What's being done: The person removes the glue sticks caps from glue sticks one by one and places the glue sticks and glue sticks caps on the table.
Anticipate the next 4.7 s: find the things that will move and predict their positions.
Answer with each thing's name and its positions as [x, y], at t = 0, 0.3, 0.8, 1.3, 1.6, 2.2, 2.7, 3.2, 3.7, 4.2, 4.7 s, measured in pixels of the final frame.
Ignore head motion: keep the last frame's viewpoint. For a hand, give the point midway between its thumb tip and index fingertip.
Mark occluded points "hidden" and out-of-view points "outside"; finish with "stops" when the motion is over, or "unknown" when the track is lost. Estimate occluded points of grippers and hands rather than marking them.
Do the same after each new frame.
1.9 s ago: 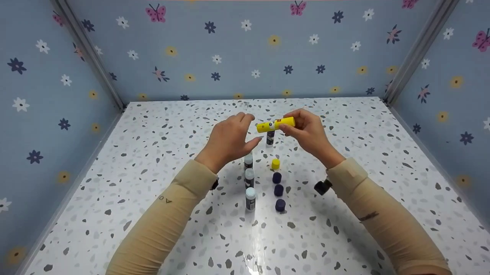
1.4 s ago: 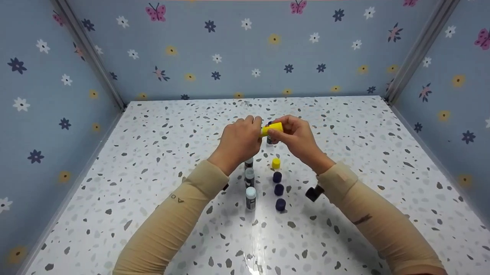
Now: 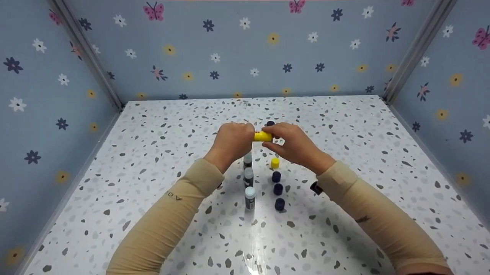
yellow glue stick: [256, 137] [256, 138] [256, 139] [254, 141] [242, 137] [234, 132] [233, 126] stops
yellow glue stick cap: [266, 137] [266, 138] [267, 139] [266, 141] [278, 137] [282, 135] [276, 134] [274, 139] [274, 145] [274, 152] [273, 153]
left hand: [242, 131] [242, 133] [245, 135] [244, 140] [230, 138] [224, 134] [231, 130] [231, 121] stops
right hand: [257, 135] [257, 136] [259, 138] [259, 141] [268, 136] [273, 133] [269, 132] [269, 138] [267, 143] [268, 149] [266, 150]

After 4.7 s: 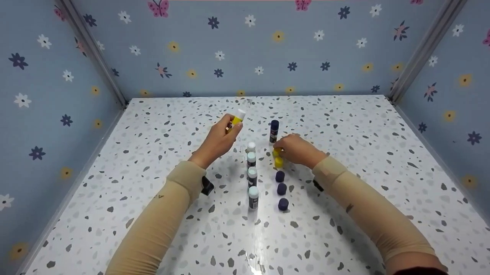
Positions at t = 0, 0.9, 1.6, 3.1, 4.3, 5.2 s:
yellow glue stick: [237, 121] [244, 129] [250, 138] stops
dark glue stick: [273, 135] [273, 135] [273, 135] [273, 135] [273, 136] [275, 126]
dark blue glue stick cap: [275, 125] [275, 125] [275, 125] [275, 125] [274, 125] [286, 120]
left hand: [235, 120] [243, 125] [246, 137] [238, 136] [229, 129] [234, 119]
right hand: [270, 149] [270, 150] [270, 150] [273, 141] [264, 123] [274, 120]

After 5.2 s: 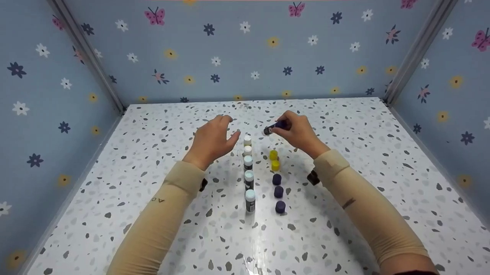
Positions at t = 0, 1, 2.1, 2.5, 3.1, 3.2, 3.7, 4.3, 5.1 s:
dark glue stick: [271, 129] [260, 130] [256, 137] [255, 138] [255, 138] [255, 138] [240, 133] [228, 125] [226, 121]
dark blue glue stick cap: [282, 124] [271, 126] [265, 137] [265, 138] [265, 138] [265, 138] [278, 133] [279, 134] [276, 130]
left hand: [230, 124] [249, 126] [242, 133] [241, 135] [241, 136] [240, 137] [228, 133] [220, 128] [228, 122]
right hand: [269, 124] [258, 123] [255, 137] [255, 138] [255, 138] [255, 138] [267, 132] stops

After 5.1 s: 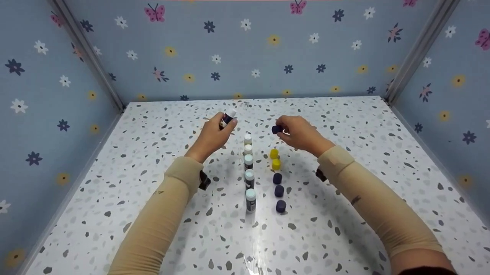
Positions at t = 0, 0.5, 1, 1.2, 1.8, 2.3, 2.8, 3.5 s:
dark glue stick: [227, 119] [227, 121] [229, 122] [231, 123] [233, 122] [239, 125] [243, 131] [247, 132]
dark blue glue stick cap: [276, 129] [276, 134] [274, 138] stops
left hand: [229, 120] [227, 122] [227, 123] [228, 124] [232, 121] [237, 123] [241, 130] [242, 131]
right hand: [271, 128] [269, 132] [267, 138] stops

